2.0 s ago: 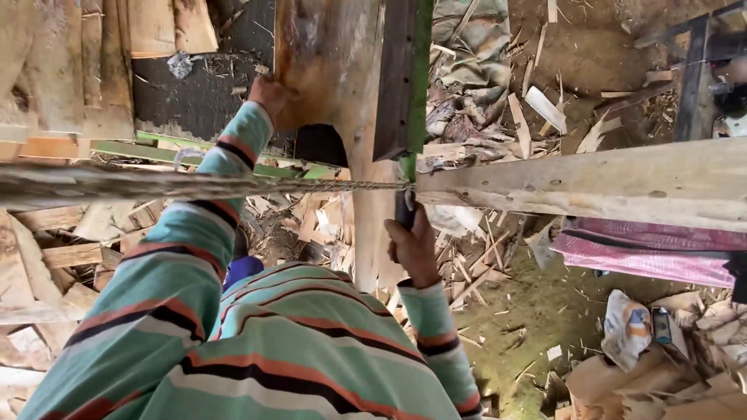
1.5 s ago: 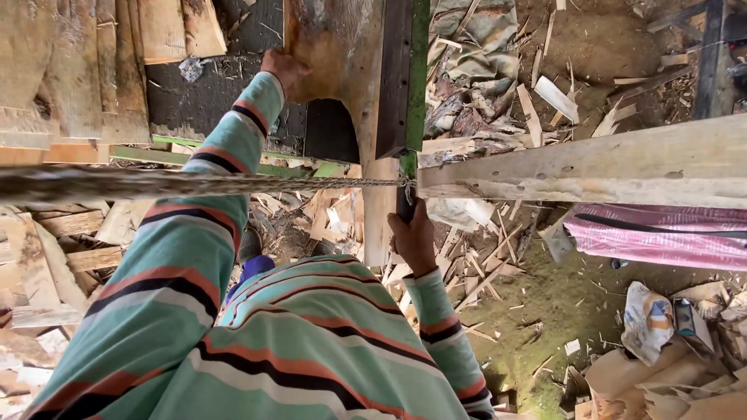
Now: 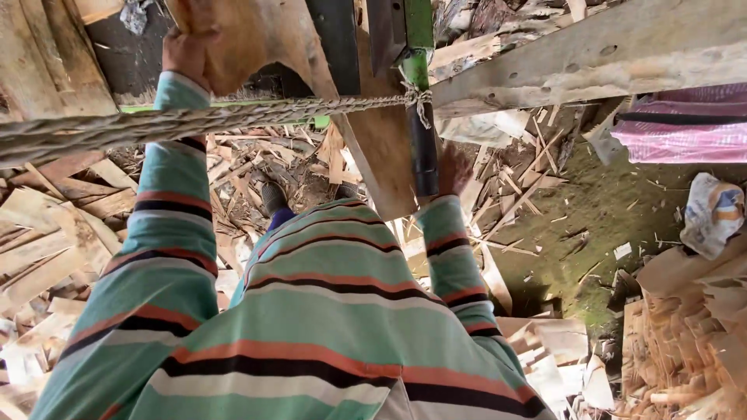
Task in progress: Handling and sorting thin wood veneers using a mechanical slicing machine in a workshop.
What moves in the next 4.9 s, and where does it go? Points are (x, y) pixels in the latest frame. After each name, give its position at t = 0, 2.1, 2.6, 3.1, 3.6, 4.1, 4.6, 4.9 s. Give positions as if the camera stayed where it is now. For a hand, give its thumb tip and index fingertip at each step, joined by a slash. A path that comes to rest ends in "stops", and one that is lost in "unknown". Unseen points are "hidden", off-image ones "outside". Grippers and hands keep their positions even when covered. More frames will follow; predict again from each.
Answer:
green cutter blade lever with black handle: (411, 41) (411, 41) (411, 41) (411, 41) (392, 22) (396, 16) (388, 31) (394, 32)
reddish-brown veneer sheet with dark knot: (251, 37) (213, 23) (231, 17) (74, 27) (129, 47) (139, 37) (157, 24) (162, 23)
pale veneer sheet with split end: (383, 146) hidden (67, 99) stops
left hand: (216, 25)/(210, 14) (219, 78)/(213, 69) (254, 83)/(251, 73) (183, 101)/(176, 92) (258, 74)/(256, 68) (232, 51)/(228, 48) (226, 32)/(219, 36) (219, 37)/(217, 45)

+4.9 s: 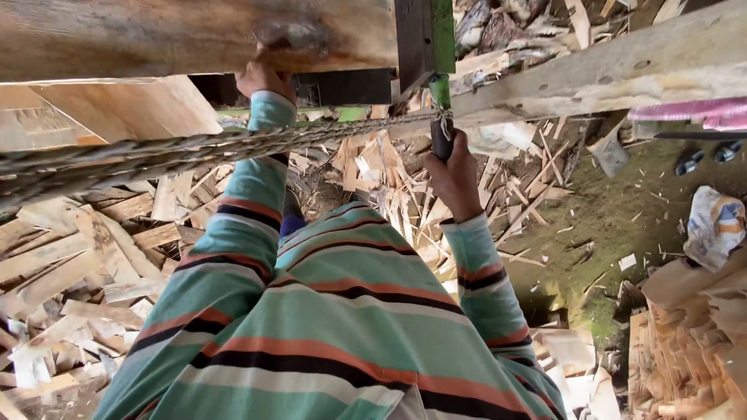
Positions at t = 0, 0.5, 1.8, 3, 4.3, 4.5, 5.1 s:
green cutter blade lever with black handle: (430, 49) (421, 54) (470, 2) (465, 30) (455, 26) (458, 30) (437, 37)
reddish-brown veneer sheet with dark knot: (204, 35) (205, 34) (275, 87) (327, 79) (349, 46) (350, 50) (360, 36)
left hand: (257, 49)/(252, 57) (258, 42)/(256, 49) (285, 134)/(284, 127) (331, 159)/(312, 126) (309, 78)/(314, 63) (309, 80)/(314, 68) (311, 93)/(321, 83)
right hand: (427, 159)/(445, 139) (423, 154)/(439, 138) (499, 142)/(485, 138) (382, 184)/(374, 173) (459, 165)/(470, 131) (467, 165)/(477, 130) (420, 173)/(431, 163)

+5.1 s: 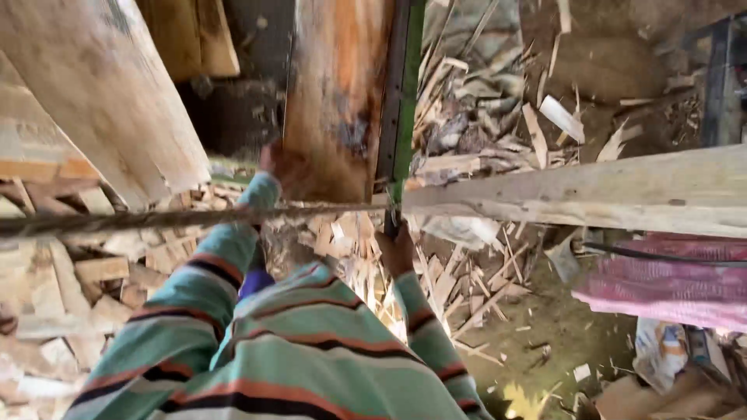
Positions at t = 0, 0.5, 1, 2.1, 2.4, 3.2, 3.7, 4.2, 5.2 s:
green cutter blade lever with black handle: (403, 105) (407, 96) (425, 85) (395, 97) (408, 86) (328, 95) stops
reddish-brown veneer sheet with dark knot: (336, 93) (333, 86) (322, 90) (324, 84) (304, 90) (110, 91) hidden hidden hidden
pale veneer sheet with split end: (111, 93) (111, 93) (111, 93) (111, 93) (111, 93) (111, 93) (111, 93) (111, 93) (14, 173)
left hand: (285, 136)/(296, 129) (297, 130)/(287, 130) (296, 138)/(288, 125) (278, 130)/(285, 121) (270, 162)/(273, 149) (182, 234)/(165, 213) outside (70, 224)/(66, 215) (162, 250)/(163, 242)
right hand: (377, 222)/(389, 213) (398, 212)/(409, 205) (428, 214)/(432, 198) (378, 221)/(392, 209) (418, 193)/(412, 200) (268, 229)/(267, 220) outside (167, 274)/(163, 261) (231, 187)/(235, 179)

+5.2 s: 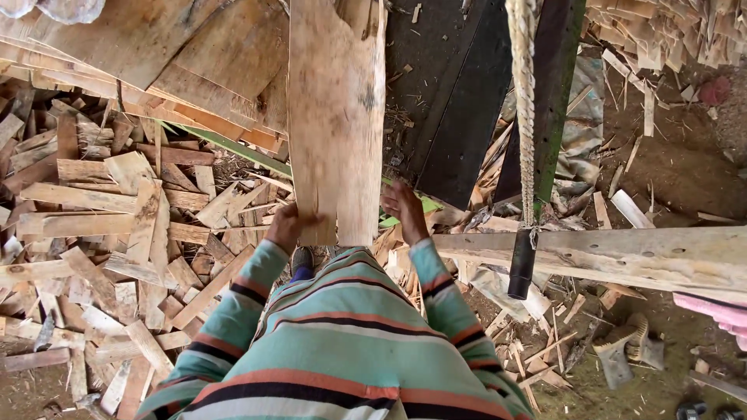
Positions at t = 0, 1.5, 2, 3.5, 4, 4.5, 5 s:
pale veneer sheet with split end: (336, 123) (409, 168) (370, 172) (379, 203) (477, 284) (385, 238) (376, 168)
narrow jagged veneer strip: hidden hidden hidden (390, 79) (329, 67) hidden hidden
right hand: (397, 186)/(392, 181) (454, 240)/(462, 227) (425, 219)/(428, 206) (465, 194)/(452, 201) (382, 196)/(387, 198) (421, 167)/(417, 172) (542, 116)/(527, 117)

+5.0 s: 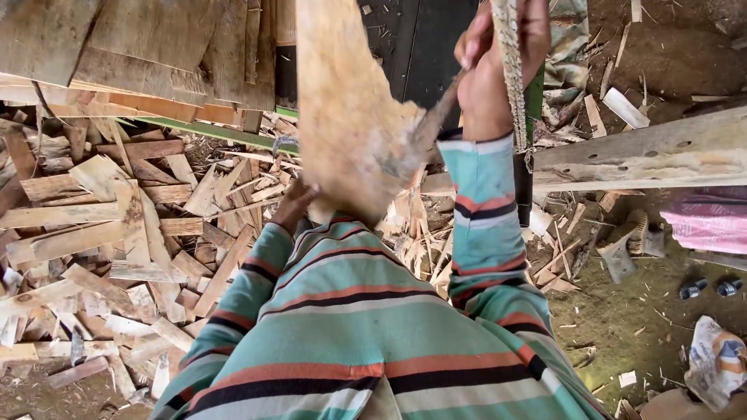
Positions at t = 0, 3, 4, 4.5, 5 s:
green cutter blade lever with black handle: (531, 99) (572, 83) (534, 82) (523, 88) (519, 90)
pale veneer sheet with split end: (348, 117) (382, 68) (434, 81) (434, 80) (438, 75)
left hand: (310, 185)/(301, 168) (204, 144)/(207, 137) (415, 58)/(413, 52) (410, 39)/(403, 46) (405, 33)/(400, 35)
right hand: outside/(495, 1) (573, 174)/(594, 133) (520, 167)/(531, 150) (509, 172)/(530, 148) (506, 176)/(522, 153)

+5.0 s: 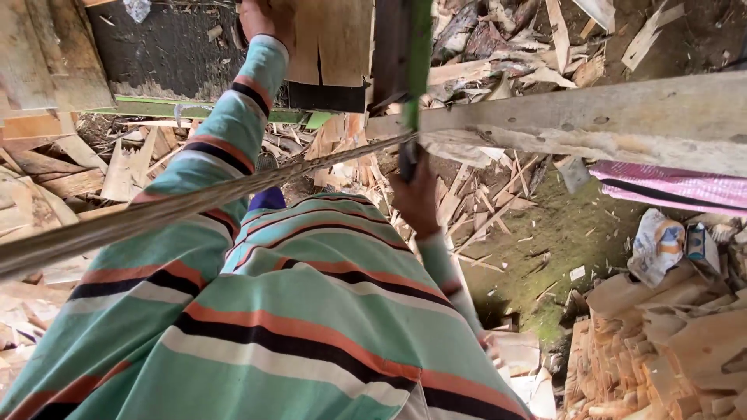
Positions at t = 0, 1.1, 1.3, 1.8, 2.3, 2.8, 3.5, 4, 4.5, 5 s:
green cutter blade lever with black handle: (405, 64) (410, 51) (412, 50) (409, 48) (405, 58) (388, 58) (409, 61) (408, 68) (403, 61) (393, 64)
pale veneer sheet with split end: (329, 41) outside (322, 26) (330, 33) (337, 38) (334, 28) (300, 51) (240, 54) (247, 50) (223, 29)
left hand: outside outside outside (297, 17)/outside (294, 11)/(286, 1) (301, 8)/outside (270, 59)/(260, 27) (183, 57)/(159, 20) (157, 113)/(159, 123) (116, 43)/(106, 43)
right hand: (393, 175)/(414, 143) (394, 180)/(410, 159) (393, 175)/(411, 152) (392, 167)/(411, 144) (394, 171)/(416, 146) (370, 168)/(387, 153) (392, 174)/(410, 160) (393, 178)/(407, 160) (390, 183)/(404, 171) (379, 183)/(392, 167)

